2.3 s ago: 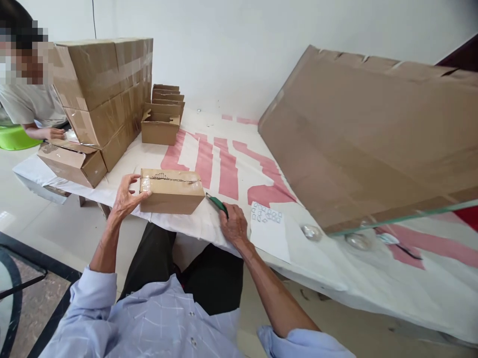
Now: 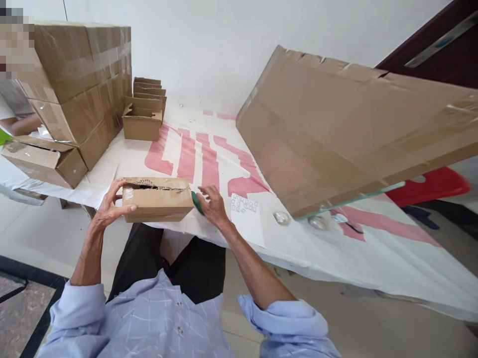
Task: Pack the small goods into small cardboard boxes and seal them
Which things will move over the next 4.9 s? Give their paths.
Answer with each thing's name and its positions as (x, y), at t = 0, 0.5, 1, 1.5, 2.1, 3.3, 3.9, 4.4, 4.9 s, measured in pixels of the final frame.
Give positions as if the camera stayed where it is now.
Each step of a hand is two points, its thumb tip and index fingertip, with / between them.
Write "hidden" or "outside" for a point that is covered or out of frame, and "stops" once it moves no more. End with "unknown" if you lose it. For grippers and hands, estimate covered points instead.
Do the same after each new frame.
green utility knife: (197, 202) (200, 214) stops
left hand: (136, 206)/(131, 184) (141, 210)/(134, 186) (143, 211)/(136, 189) stops
right hand: (196, 192)/(194, 191) (150, 194)/(147, 198) (137, 196)/(135, 198) (137, 193)/(134, 199) (140, 197)/(136, 198) (142, 195)/(137, 200) (138, 193)/(136, 200) (140, 196)/(138, 204) (139, 205)/(137, 212)

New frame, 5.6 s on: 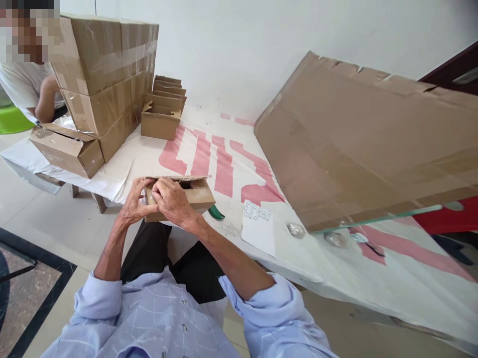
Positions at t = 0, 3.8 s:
small cardboard box: (178, 198) (171, 183)
left hand: (157, 206)/(157, 184) (159, 189)/(152, 169)
right hand: (155, 192)/(153, 196) (311, 214)/(300, 215)

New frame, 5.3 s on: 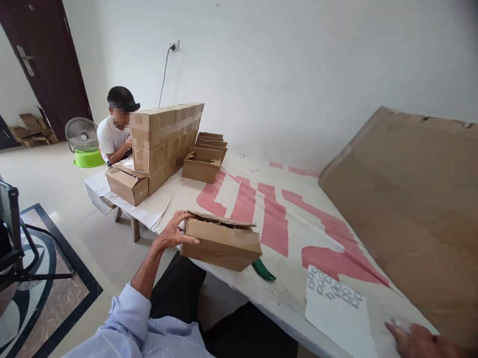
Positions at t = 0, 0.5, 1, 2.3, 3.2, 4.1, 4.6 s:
small cardboard box: (220, 243) (218, 243) (218, 236) (223, 233) (220, 234) (226, 240) (226, 242)
cartoon-print pencil pouch: hidden hidden hidden (221, 234) (221, 234) (218, 240) (233, 224)
left hand: (200, 246)/(197, 219) (201, 249)/(199, 220) (199, 241)/(199, 211) (188, 214)/(195, 205) (197, 237)/(196, 205) (198, 241)/(200, 208) (199, 238)/(199, 201)

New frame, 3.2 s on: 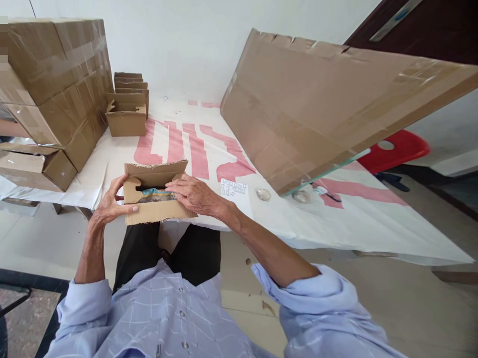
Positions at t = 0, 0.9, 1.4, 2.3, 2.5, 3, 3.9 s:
small cardboard box: (157, 195) (162, 198) (163, 200) (158, 186) (158, 186) (158, 186) (157, 178)
cartoon-print pencil pouch: (155, 195) (158, 199) (164, 181) (157, 128) (155, 136) (156, 123) (127, 141)
left hand: (138, 207)/(129, 174) (140, 211)/(133, 176) (140, 207)/(130, 169) (139, 128)/(136, 127) (146, 130)/(140, 136) (149, 130)/(138, 127) (117, 129)/(106, 120)
right hand: (175, 192)/(162, 194) (174, 200)/(176, 204) (182, 166)/(184, 172) (182, 123)/(179, 133) (171, 128)/(175, 137) (182, 115)/(181, 126) (174, 160)/(183, 166)

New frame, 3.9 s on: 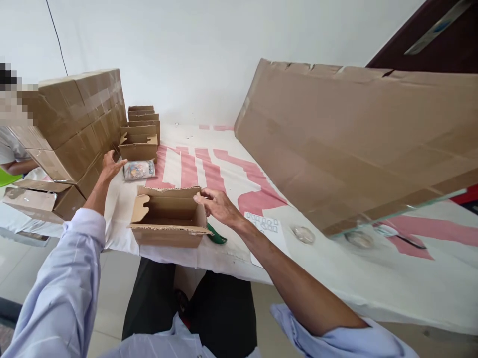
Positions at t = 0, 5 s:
small cardboard box: (170, 218) (140, 170)
left hand: (129, 160)/(120, 151) (62, 199)/(47, 183)
right hand: (190, 198)/(200, 203) (217, 244)/(218, 237)

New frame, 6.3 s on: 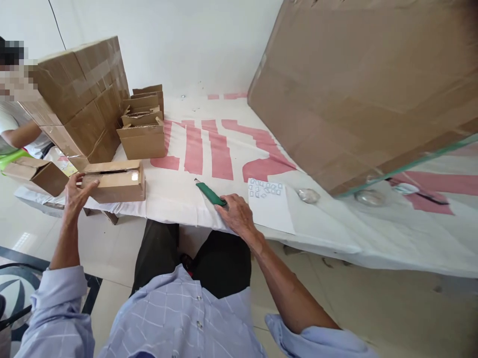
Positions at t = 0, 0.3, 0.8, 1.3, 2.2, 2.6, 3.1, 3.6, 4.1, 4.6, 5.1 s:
green utility knife: (211, 194) (210, 194) (213, 196) (216, 198) (211, 172) (221, 185) (220, 190) (219, 199) hidden hidden hidden
small cardboard box: (113, 182) (152, 183) (166, 190) (170, 193) (173, 194) (171, 197) (170, 195) (175, 201) (173, 200) (179, 201) (193, 204)
yellow packet with barcode: hidden hidden hidden hidden hidden hidden hidden (174, 204) (174, 204) (176, 206) (193, 203)
left hand: (98, 181)/(87, 177) (136, 189)/(129, 178) (150, 199)/(144, 182) (158, 210)/(148, 186) (160, 213)/(144, 175) (158, 226)/(140, 182) (161, 216)/(145, 176) (157, 220)/(144, 179) (157, 223)/(146, 183) (162, 223)/(152, 182) (172, 232)/(153, 181)
right hand: (218, 206)/(217, 200) (216, 205)/(216, 199) (214, 203)/(214, 197) (214, 202)/(214, 196) (221, 170)/(222, 173) (225, 186)/(222, 184) (177, 199)/(174, 190) (179, 229)/(180, 235) (192, 209)/(193, 208) (186, 209)/(181, 205) (202, 210)/(188, 197)

